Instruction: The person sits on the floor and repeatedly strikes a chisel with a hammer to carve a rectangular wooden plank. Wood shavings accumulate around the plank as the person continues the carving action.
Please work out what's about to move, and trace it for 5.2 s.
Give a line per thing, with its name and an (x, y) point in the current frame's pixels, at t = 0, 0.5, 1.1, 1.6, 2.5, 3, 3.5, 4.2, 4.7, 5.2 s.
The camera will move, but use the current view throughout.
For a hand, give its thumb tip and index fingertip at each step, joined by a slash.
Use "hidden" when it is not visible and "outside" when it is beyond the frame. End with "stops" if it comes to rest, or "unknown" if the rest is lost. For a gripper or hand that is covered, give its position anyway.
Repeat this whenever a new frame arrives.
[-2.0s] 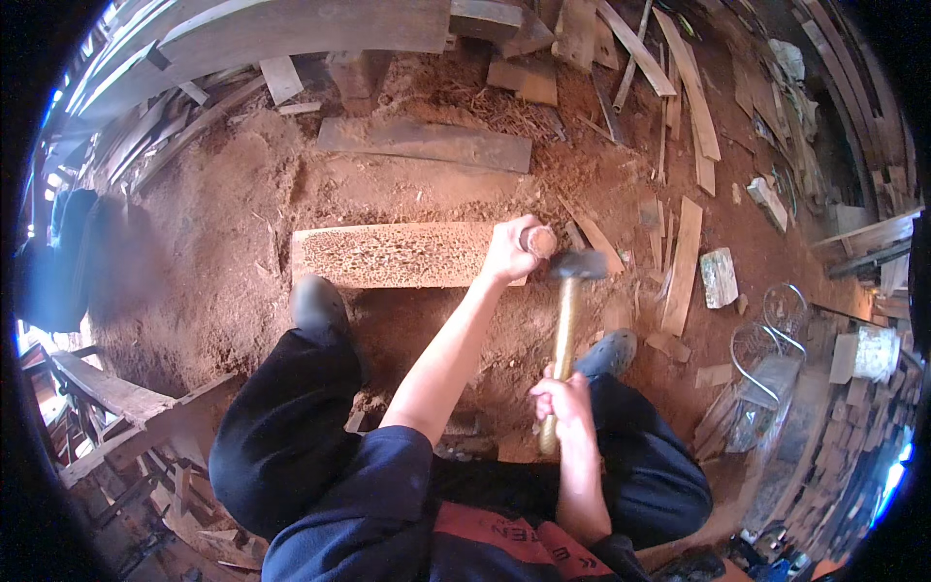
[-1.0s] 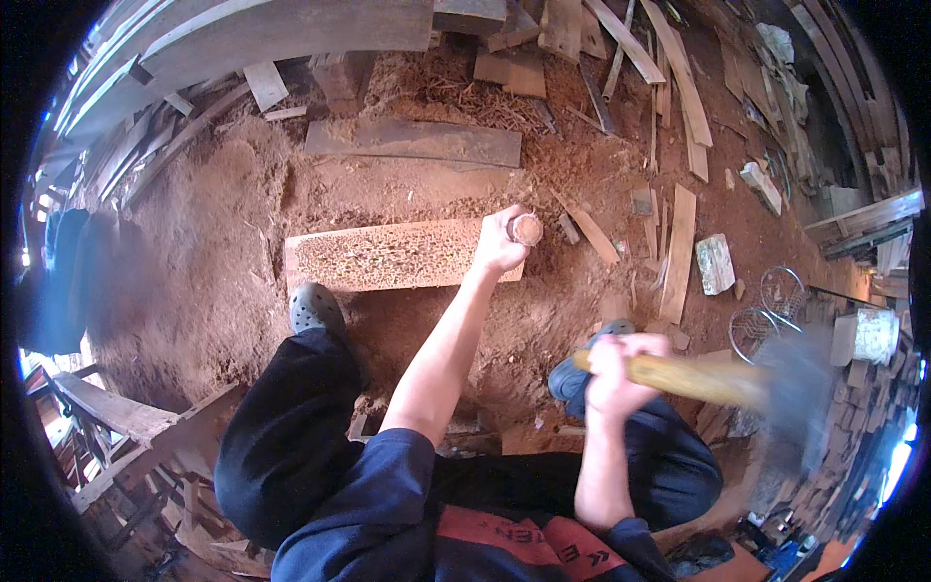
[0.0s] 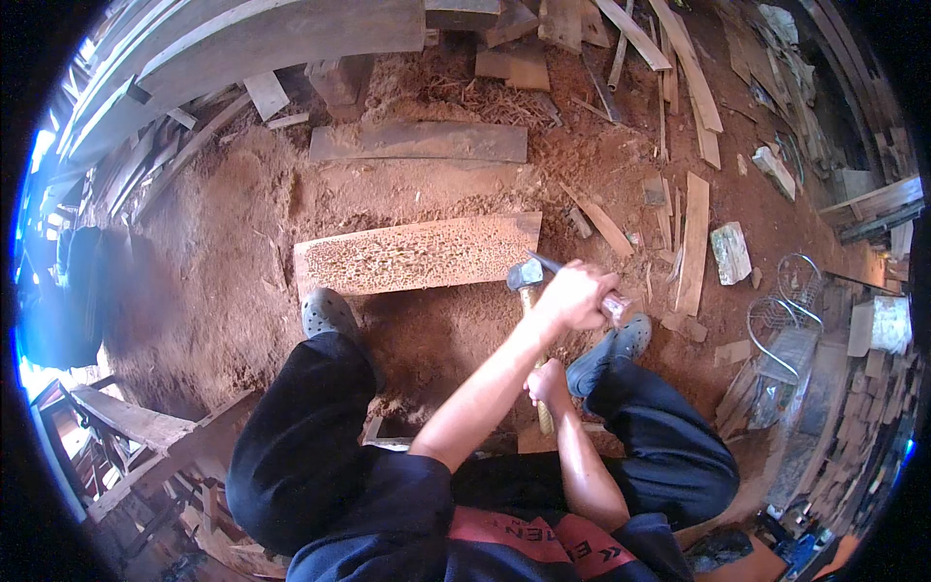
hammer with yellow wooden handle: (535, 338) (533, 334) (605, 306) (595, 291) (596, 302) (541, 338) (535, 332) (785, 379) (745, 309) (599, 300)
chisel with round wooden handle: (585, 288) (532, 242) (529, 220) (540, 221) (526, 225) (572, 270) (526, 235) (530, 226) (524, 224) (518, 227)
left hand: (601, 308)/(607, 292) (553, 242)/(538, 235) (545, 223)/(533, 221) (555, 224)/(553, 214) (535, 228)/(531, 220) (586, 283)/(589, 266) (543, 233)/(534, 230) (545, 225)/(531, 229) (538, 225)/(530, 223) (533, 231)/(528, 221)
right hand: (526, 376)/(528, 385) (525, 377)/(530, 382) (566, 361)/(580, 351) (589, 343)/(597, 341) (561, 355)/(566, 358) (539, 370)/(545, 373) (534, 373)/(536, 375) (684, 356)/(709, 367) (647, 340)/(665, 340) (562, 354)/(571, 344)

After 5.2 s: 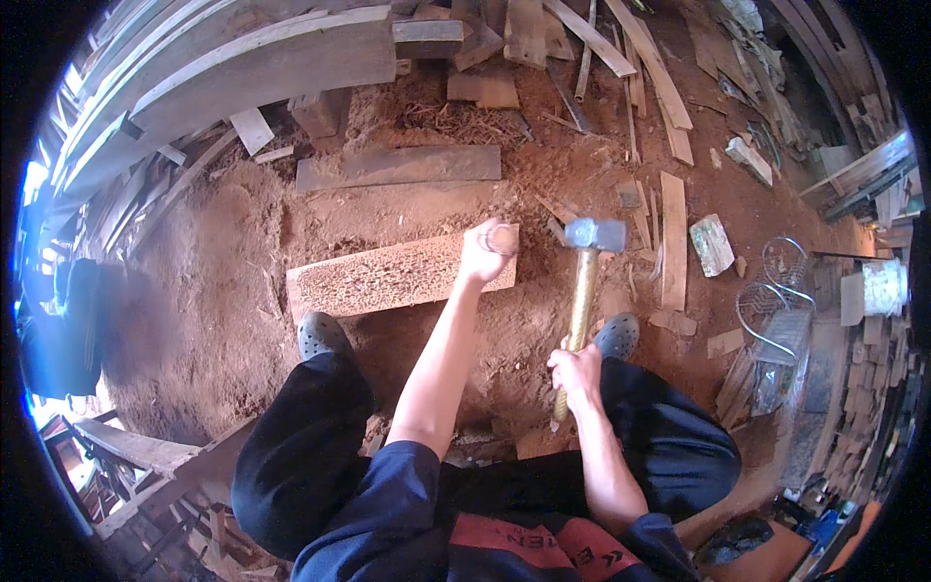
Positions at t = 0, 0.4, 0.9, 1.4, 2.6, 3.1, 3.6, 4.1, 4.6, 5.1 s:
hammer with yellow wooden handle: (582, 303) (505, 349) (516, 347) (512, 334) (540, 331) (529, 342) (518, 348) stops
chisel with round wooden handle: (499, 240) (478, 241) (481, 222) (392, 235) (420, 286) (413, 306) (424, 237) (419, 266) (429, 269) (429, 275)
left hand: (513, 243)/(507, 234) (495, 255)/(493, 250) (485, 224)/(474, 202) (399, 253)/(387, 240) (450, 303)/(438, 233) (444, 320)/(440, 262) (467, 245)/(443, 240) (453, 264)/(436, 260) (462, 276)/(445, 271) (464, 287)/(449, 281)
right hand: (552, 357)/(559, 347) (518, 386)/(524, 386) (520, 400)/(526, 394) (504, 375)/(508, 379) (523, 370)/(532, 365) (512, 383)/(518, 383) (507, 381)/(512, 384) (510, 381)/(509, 386) (506, 386)/(509, 390) (504, 386)/(506, 388)

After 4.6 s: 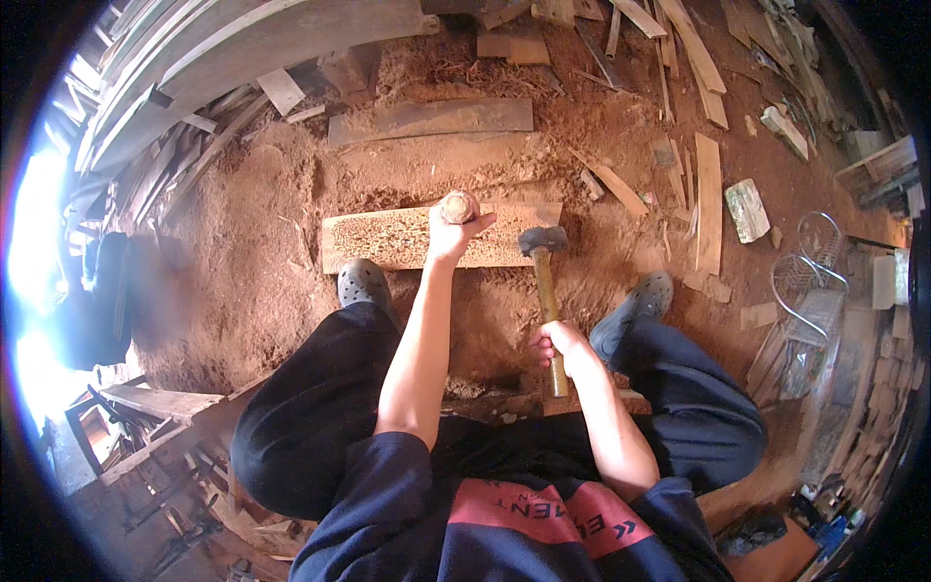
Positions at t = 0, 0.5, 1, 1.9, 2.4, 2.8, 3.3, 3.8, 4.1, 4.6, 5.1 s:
hammer with yellow wooden handle: (547, 300) (546, 301) (546, 301) (544, 302) (545, 302) (547, 302) (541, 298) (584, 272) (777, 291) (724, 223) (584, 272)
chisel with round wooden handle: (458, 211) (458, 217) (460, 216) (468, 216) (462, 218) (463, 213) (465, 212) (482, 212) (493, 218) (504, 220) (495, 224)
left hand: (492, 219)/(474, 214) (494, 229)/(478, 222) (495, 229)/(480, 220) (503, 230)/(487, 223) (496, 229)/(480, 221) (494, 226)/(480, 217) (499, 226)/(482, 215) (514, 228)/(495, 216) (508, 229)/(499, 219) (513, 232)/(507, 224) (510, 238)/(500, 226)
right hand: (535, 336)/(538, 340) (533, 336)/(535, 338) (532, 338)/(536, 340) (531, 339)/(531, 341) (532, 339)/(534, 343) (531, 340)/(534, 343) (528, 336)/(541, 344) (565, 343)/(576, 334) (635, 309)/(658, 318) (620, 302)/(645, 296) (562, 321)/(571, 315)

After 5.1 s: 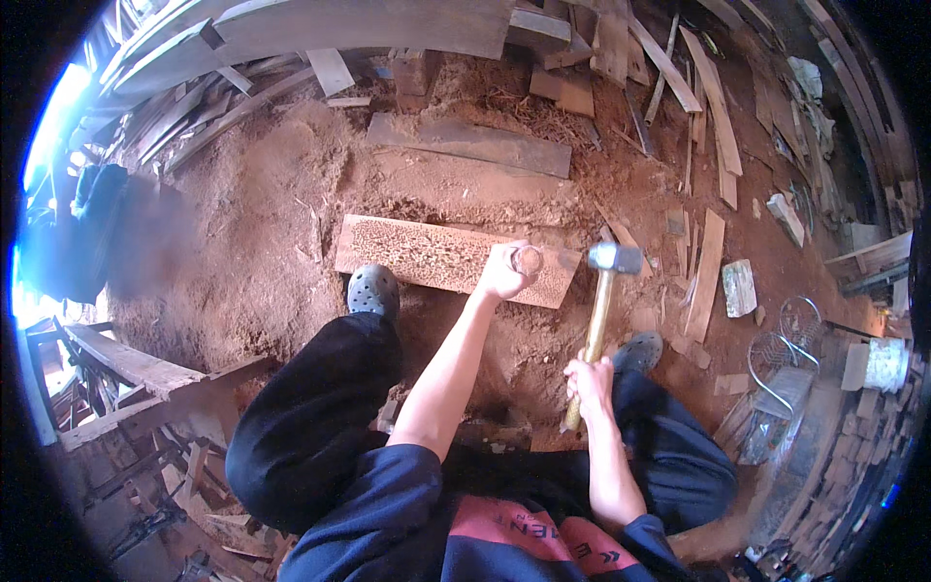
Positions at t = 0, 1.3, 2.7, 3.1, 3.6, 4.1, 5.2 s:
hammer with yellow wooden handle: (596, 323) (558, 345) (742, 320) (601, 289) (604, 295) (559, 335) (560, 341)
chisel with round wooden handle: (524, 262) (526, 251) (539, 253) (543, 250) (543, 255) (516, 237) (520, 234)
left hand: (535, 278)/(528, 265) (556, 260)/(544, 255) (561, 266)/(546, 254) (560, 259)/(557, 244) (559, 267)/(550, 254) (543, 257)/(533, 243) (547, 244)/(530, 239)
right hand: (567, 364)/(576, 360) (547, 384)/(549, 390) (659, 360)/(677, 362) (609, 347)/(618, 344) (595, 349)/(603, 353) (563, 375)/(564, 374) (541, 370)/(551, 379)

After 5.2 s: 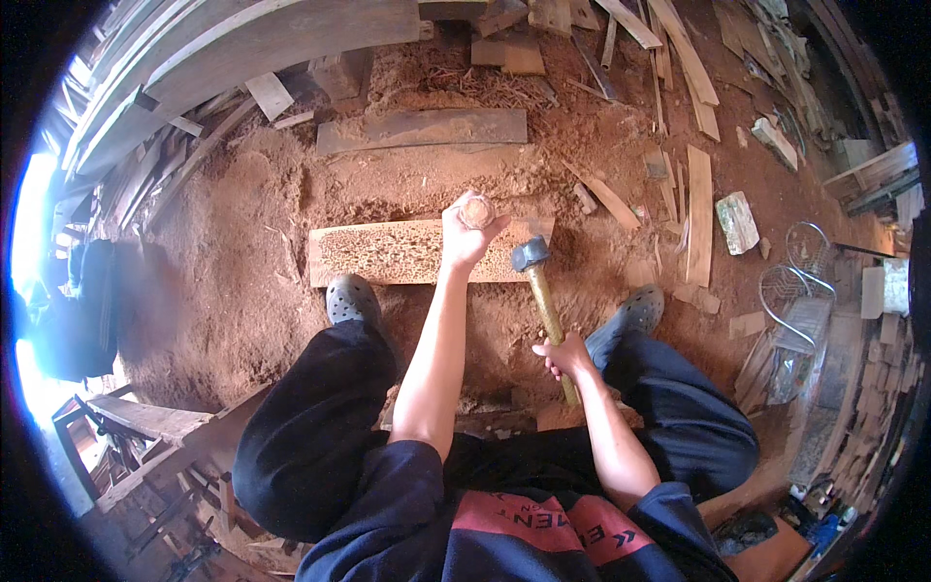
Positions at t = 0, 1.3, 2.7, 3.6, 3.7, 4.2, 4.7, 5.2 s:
hammer with yellow wooden handle: (548, 313) (610, 249) (549, 313) (546, 313) (544, 313) (545, 313) (660, 258) (603, 238)
chisel with round wooden handle: (476, 214) (503, 220) (452, 190) (469, 218) (463, 218) (479, 217) (487, 223) (493, 221)
left hand: (506, 219)/(487, 217) (525, 228)/(510, 216) (490, 199)/(477, 198) (496, 225)/(478, 221) (494, 225)/(477, 222) (506, 226)/(490, 216) (504, 231)/(494, 221) (502, 223)/(496, 212)
right hand: (534, 347)/(547, 353) (591, 312)/(600, 310) (557, 351)/(559, 356) (554, 351)/(559, 353) (554, 352)/(558, 354) (547, 354)/(553, 356) (605, 333)/(622, 326) (585, 306)/(593, 305)

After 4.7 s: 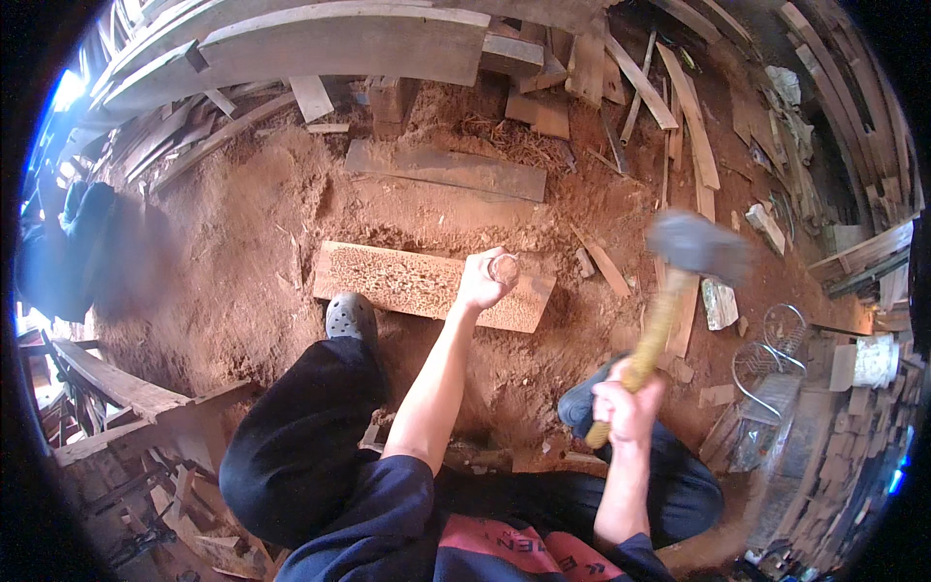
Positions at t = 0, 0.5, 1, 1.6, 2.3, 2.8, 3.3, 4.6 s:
hammer with yellow wooden handle: (658, 323) (607, 301) (567, 317) (546, 360) (540, 367) (564, 346) (559, 333) (543, 367)
chisel with round wooden handle: (502, 269) (507, 269) (501, 270) (521, 283) (548, 243) (502, 277) (515, 288) (505, 275)
left hand: (517, 280)/(509, 269) (515, 272)/(511, 261) (514, 285)/(504, 273) (523, 280)/(521, 269) (557, 254)/(548, 239) (522, 291)/(511, 283) (531, 292)/(523, 286) (514, 282)/(508, 273)
right hand: (601, 384)/(617, 378) (582, 358)/(590, 358) (553, 371)/(563, 376) (543, 398)/(544, 401) (525, 399)/(532, 408) (544, 394)/(555, 388) (576, 370)/(584, 369) (539, 400)/(539, 399)

